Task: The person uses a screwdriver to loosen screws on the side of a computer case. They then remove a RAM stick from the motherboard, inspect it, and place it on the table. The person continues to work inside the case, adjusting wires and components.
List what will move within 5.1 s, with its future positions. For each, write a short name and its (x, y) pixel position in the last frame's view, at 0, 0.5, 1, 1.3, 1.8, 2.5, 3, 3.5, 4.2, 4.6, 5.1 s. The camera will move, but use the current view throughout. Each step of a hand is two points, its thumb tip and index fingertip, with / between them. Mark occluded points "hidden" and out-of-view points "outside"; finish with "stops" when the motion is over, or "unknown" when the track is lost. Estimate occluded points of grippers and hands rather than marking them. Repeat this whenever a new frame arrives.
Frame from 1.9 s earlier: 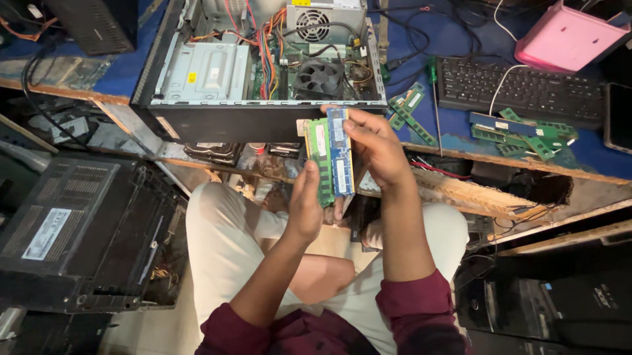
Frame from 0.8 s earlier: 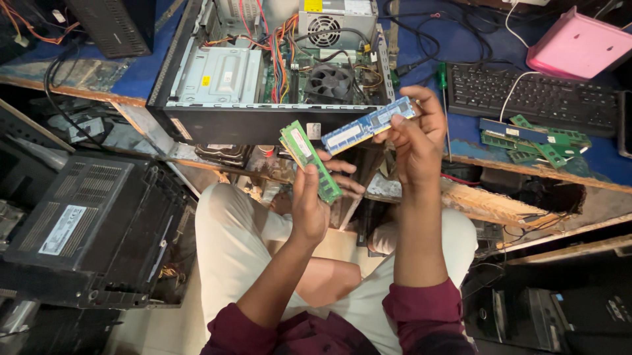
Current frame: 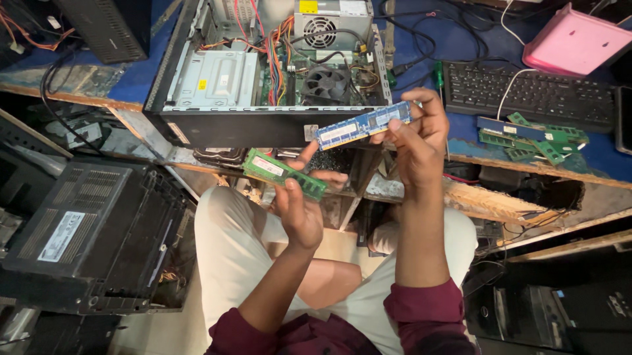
blue RAM stick: (363, 124) (360, 127) (400, 126) (371, 134) (365, 145) stops
green RAM stick with white label: (286, 176) (285, 176) (297, 170) (314, 168) (332, 177) (335, 177) (338, 177) (338, 179) stops
green RAM stick with black chips: hidden hidden hidden hidden (319, 168) (322, 170) (325, 174) (327, 178) (329, 181) (333, 182) (334, 184)
left hand: (288, 180)/(300, 164) (286, 182)/(301, 165) (293, 177)/(311, 163) (313, 173)/(330, 164) (322, 175)/(344, 169) (319, 176)/(347, 166) (324, 178)/(349, 167) (326, 179)/(350, 169) (326, 179)/(350, 168) (328, 189)/(351, 169) (329, 201)/(351, 176)
right hand: (394, 121)/(406, 95) (390, 125)/(405, 101) (409, 113)/(420, 84) (359, 140)/(356, 120) (336, 150)/(338, 148) stops

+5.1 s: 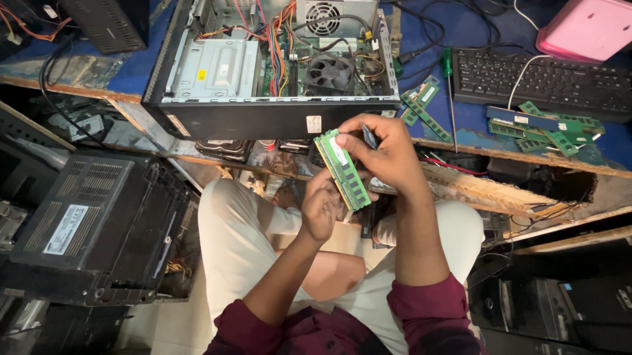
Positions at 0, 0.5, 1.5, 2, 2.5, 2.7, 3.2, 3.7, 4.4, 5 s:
blue RAM stick: (369, 136) (382, 131) (455, 109) (495, 105) (525, 103) (519, 95) (467, 112) stops
green RAM stick with white label: (346, 170) (351, 160) (408, 133) (529, 96) hidden hidden hidden (497, 106) stops
green RAM stick with black chips: (337, 175) (330, 163) (352, 160) (339, 162) (302, 177) (299, 176) (339, 172) (445, 150) (437, 126) (437, 126)
dark green RAM stick: hidden hidden hidden hidden hidden hidden hidden hidden (526, 120) (535, 97)
left hand: (332, 193)/(353, 167) (332, 187)/(348, 161) (344, 178)/(349, 152) (331, 176)/(341, 156) (269, 165)/(315, 164) (259, 165)/(315, 162) (327, 164)/(350, 158) (436, 167)/(441, 135) (452, 136)/(460, 109) (246, 53)/(224, 23)
right hand: (339, 139)/(341, 135) (355, 130)/(354, 126) (429, 97)/(430, 101) (562, 116)/(557, 108) (521, 100)/(529, 90) (503, 100)/(517, 89) (464, 93)/(497, 88) (522, 139)/(573, 134) (517, 129)/(542, 125) (568, 75)/(603, 72)

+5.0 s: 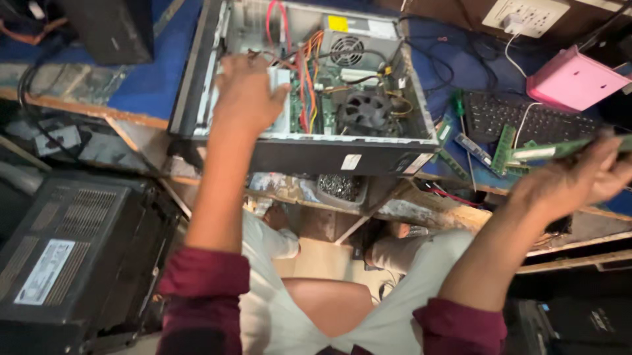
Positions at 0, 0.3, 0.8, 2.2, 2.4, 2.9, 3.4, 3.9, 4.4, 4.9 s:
dark green RAM stick: (563, 149) (401, 6) (337, 26) (339, 84) (340, 83) (339, 81) (345, 103) (339, 107) stops
left hand: (288, 83)/(268, 52) (302, 104)/(306, 75) (307, 104)/(312, 91) (296, 110)/(304, 58) (303, 94)/(305, 65) (296, 112)/(305, 56) (293, 93)/(304, 62) (310, 91)/(307, 74) stops
right hand: (599, 135)/(627, 134) (412, 21)/(409, 15) (338, 43)/(338, 31) (341, 75)/(351, 57) (339, 78)/(353, 59) (337, 78)/(346, 53) (351, 82)/(347, 66) (343, 86)/(341, 77) (339, 90)/(338, 79) (341, 119)/(336, 94)

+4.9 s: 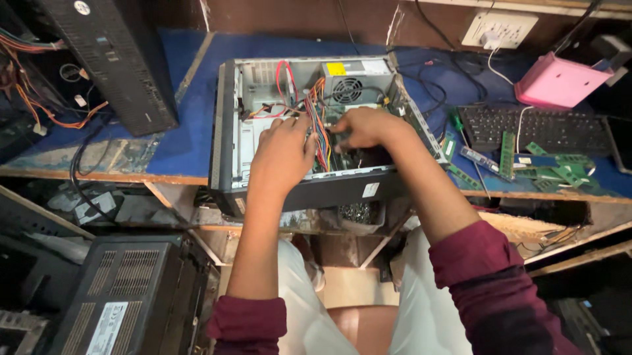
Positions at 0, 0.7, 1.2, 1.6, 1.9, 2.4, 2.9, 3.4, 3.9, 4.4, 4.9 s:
open desktop computer case: (321, 133) (321, 133) (321, 133) (321, 133) (321, 133) (321, 133) (321, 133) (321, 133) (321, 133) (289, 154) (299, 149)
black power cable: (434, 108) (434, 108) (434, 108) (434, 108) (434, 108) (434, 108) (434, 108) (421, 116) (412, 84) (407, 79) (406, 72)
left hand: (314, 138)/(305, 124) (319, 142)/(307, 124) (317, 142)/(306, 122) (318, 145)/(306, 126) (319, 145)/(307, 126) (311, 142)/(305, 121) (315, 137)/(304, 116) (309, 139)/(301, 119) (292, 134)/(283, 111) (225, 103)/(205, 96) (231, 102)/(202, 88)
right hand: (340, 154)/(332, 132) (342, 166)/(334, 130) (348, 164)/(340, 137) (347, 161)/(334, 135) (348, 159)/(340, 135) (342, 161)/(331, 133) (432, 114)/(425, 101) (422, 118)/(410, 113) (402, 93)/(405, 84) (398, 88)/(399, 76) (398, 82)/(397, 72)

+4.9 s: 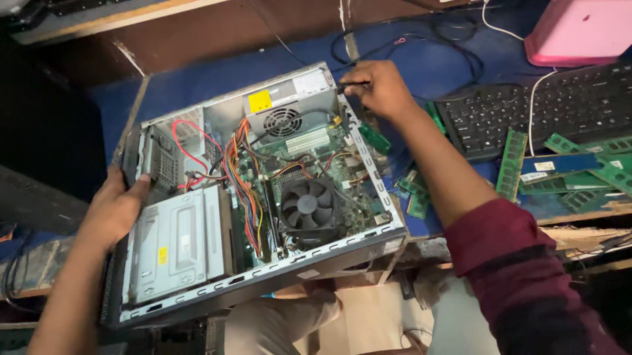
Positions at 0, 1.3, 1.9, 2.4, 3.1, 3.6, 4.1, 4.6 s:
open desktop computer case: (252, 199) (235, 208) (241, 220) stops
black power cable: (351, 86) (361, 96) stops
left hand: (145, 178)/(116, 165) (112, 204)/(116, 207) (101, 194)/(95, 196) unknown
right hand: (349, 96)/(344, 83) (345, 188)/(337, 178) (349, 202)/(349, 196) (350, 205)/(351, 199) (340, 232)/(337, 213) (355, 232)/(355, 207) (374, 231)/(382, 178) (372, 230)/(376, 184)

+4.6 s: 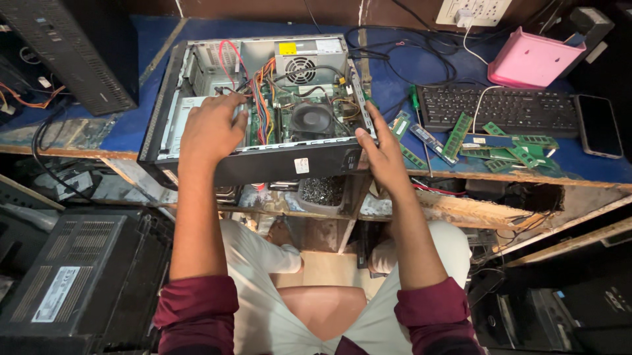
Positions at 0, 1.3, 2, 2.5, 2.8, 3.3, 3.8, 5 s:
right hand: (360, 131)/(369, 104) (361, 132)/(369, 105) (577, 134)/(626, 129) (586, 136)/outside (587, 135)/outside (569, 117)/(616, 105) (346, 108)/(357, 90) (366, 135)/(356, 107)

